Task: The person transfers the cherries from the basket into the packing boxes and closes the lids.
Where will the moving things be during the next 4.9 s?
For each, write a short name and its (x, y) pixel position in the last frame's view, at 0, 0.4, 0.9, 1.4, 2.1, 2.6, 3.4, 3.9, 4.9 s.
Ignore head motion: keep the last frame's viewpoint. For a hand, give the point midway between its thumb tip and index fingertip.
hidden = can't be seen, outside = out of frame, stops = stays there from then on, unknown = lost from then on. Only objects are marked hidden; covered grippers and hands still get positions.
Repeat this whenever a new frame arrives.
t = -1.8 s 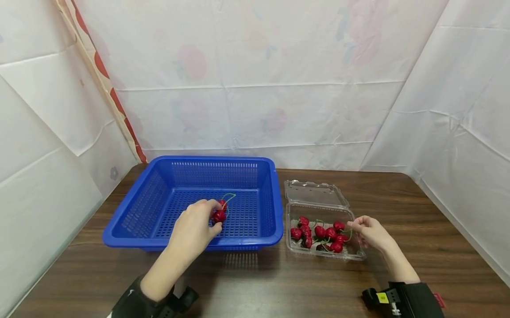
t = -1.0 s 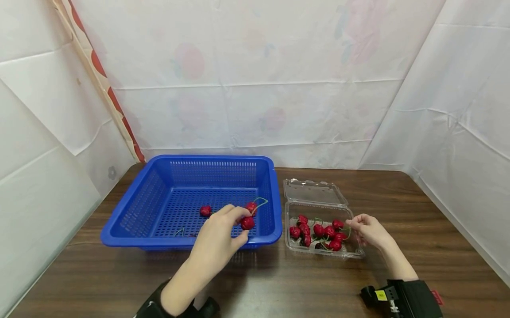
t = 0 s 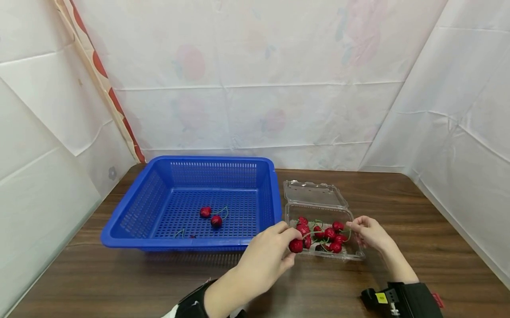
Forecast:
pair of red cherries: (299, 239) (309, 246) (314, 240) (318, 240) (320, 238) (319, 237) (317, 237) stops
left hand: (290, 248) (301, 254) (304, 248) (306, 245) (305, 244) (304, 244) (309, 239) (299, 231) (253, 210)

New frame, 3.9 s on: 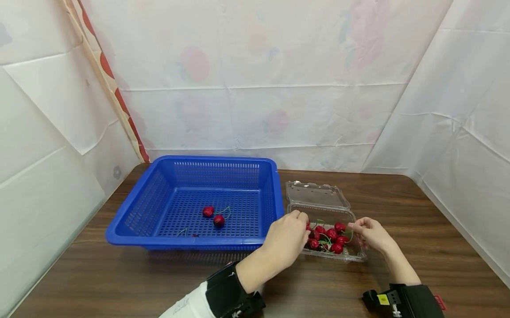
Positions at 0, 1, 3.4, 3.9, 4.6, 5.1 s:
left hand: (301, 231) (255, 210) unknown

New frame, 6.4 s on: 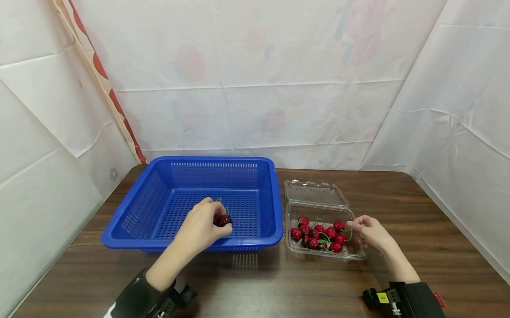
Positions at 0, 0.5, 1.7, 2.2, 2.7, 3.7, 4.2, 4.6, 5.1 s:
pair of dark red cherries: (222, 220) (238, 221) (297, 229) (321, 236) (332, 236) (339, 237) (339, 238) hidden hidden
left hand: (219, 226) (235, 228) (294, 231) (315, 244) (327, 243) (332, 246) (332, 245) (334, 245) (330, 234)

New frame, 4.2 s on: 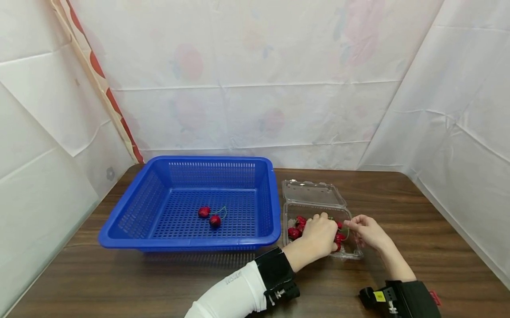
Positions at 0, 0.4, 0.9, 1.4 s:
left hand: (329, 245) (331, 244) (327, 233) (311, 220)

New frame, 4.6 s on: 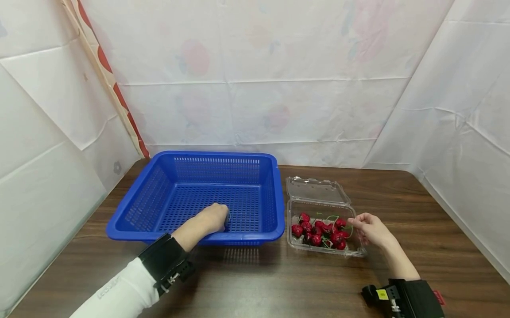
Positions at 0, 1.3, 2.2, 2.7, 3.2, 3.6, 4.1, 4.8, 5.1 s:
pair of red cherries: hidden (234, 206) (264, 210) (283, 214) (306, 225) (318, 228) (319, 230) (319, 232) hidden
left hand: (217, 228) (232, 208) (265, 212) (284, 216) (306, 226) (316, 232) stops

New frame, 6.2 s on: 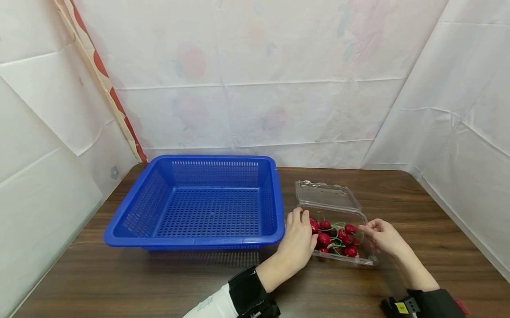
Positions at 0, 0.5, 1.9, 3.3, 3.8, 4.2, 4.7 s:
clear plastic clamshell box: (331, 225) (339, 231) (342, 234) (342, 234) (342, 234) (342, 233) (343, 230)
left hand: (306, 224) (303, 230) (306, 244) stops
right hand: (357, 230) (364, 236) (373, 232) (356, 205) (355, 204) (358, 198) (365, 193)

